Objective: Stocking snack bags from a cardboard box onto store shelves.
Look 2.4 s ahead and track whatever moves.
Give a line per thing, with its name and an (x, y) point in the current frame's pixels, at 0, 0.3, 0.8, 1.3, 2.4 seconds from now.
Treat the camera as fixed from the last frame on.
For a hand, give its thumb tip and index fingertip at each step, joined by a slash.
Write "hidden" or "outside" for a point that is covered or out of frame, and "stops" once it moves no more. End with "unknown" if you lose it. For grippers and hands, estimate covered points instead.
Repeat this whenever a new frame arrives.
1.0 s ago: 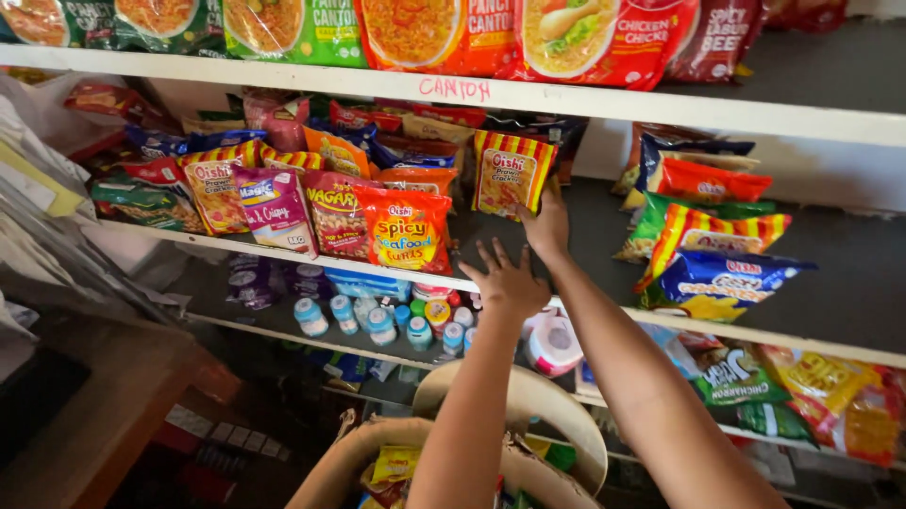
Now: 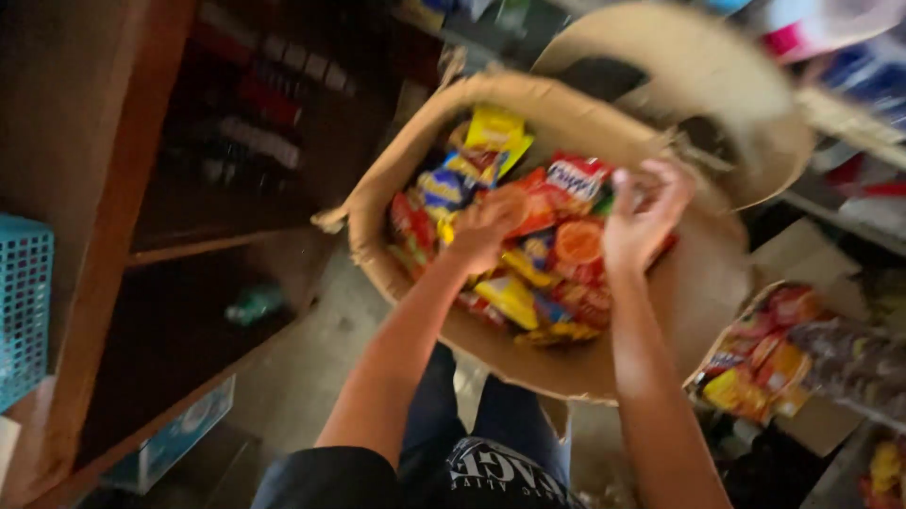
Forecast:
dark blue and yellow Piattos chip bag: (444, 189) (444, 189) (447, 187) (496, 174) outside
left hand: (493, 254)/(515, 215) (464, 260)/(466, 238) (451, 249)/(444, 213) (480, 193)/(462, 164) (766, 4)/outside
right hand: (628, 169)/(651, 163) (524, 240)/(522, 229) (468, 210)/(459, 200) (537, 214)/(530, 198) outside

